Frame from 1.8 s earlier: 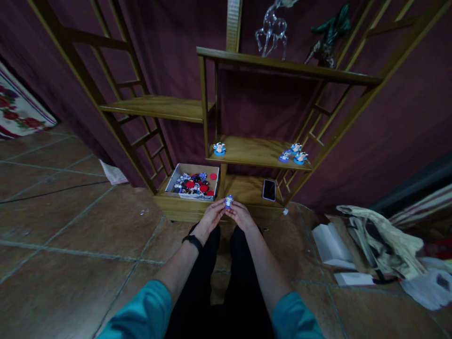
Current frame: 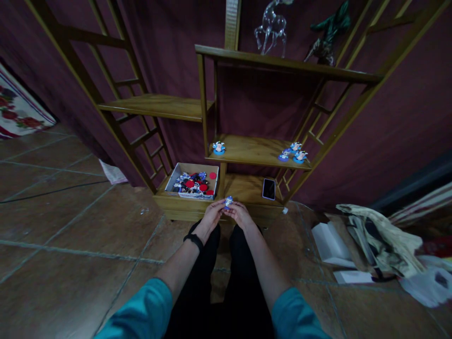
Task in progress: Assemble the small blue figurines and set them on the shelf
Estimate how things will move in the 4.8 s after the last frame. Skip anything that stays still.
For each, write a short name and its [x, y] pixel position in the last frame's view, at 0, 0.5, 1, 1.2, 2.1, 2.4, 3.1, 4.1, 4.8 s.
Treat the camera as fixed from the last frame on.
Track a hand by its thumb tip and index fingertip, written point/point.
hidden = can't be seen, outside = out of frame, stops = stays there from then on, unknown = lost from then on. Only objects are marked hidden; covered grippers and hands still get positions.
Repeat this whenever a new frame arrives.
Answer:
small blue and white figurine: [228, 202] [228, 197] [228, 197] [228, 197] [227, 196] [228, 197] [225, 199] [221, 197] [217, 199]
left hand: [227, 205]/[227, 201] [225, 204]/[225, 198] [225, 204]/[225, 198] [225, 204]/[225, 198] [224, 203]/[226, 199] [226, 206]/[225, 198] [224, 206]/[224, 198] [217, 201]/[221, 201] [215, 198]/[223, 199]

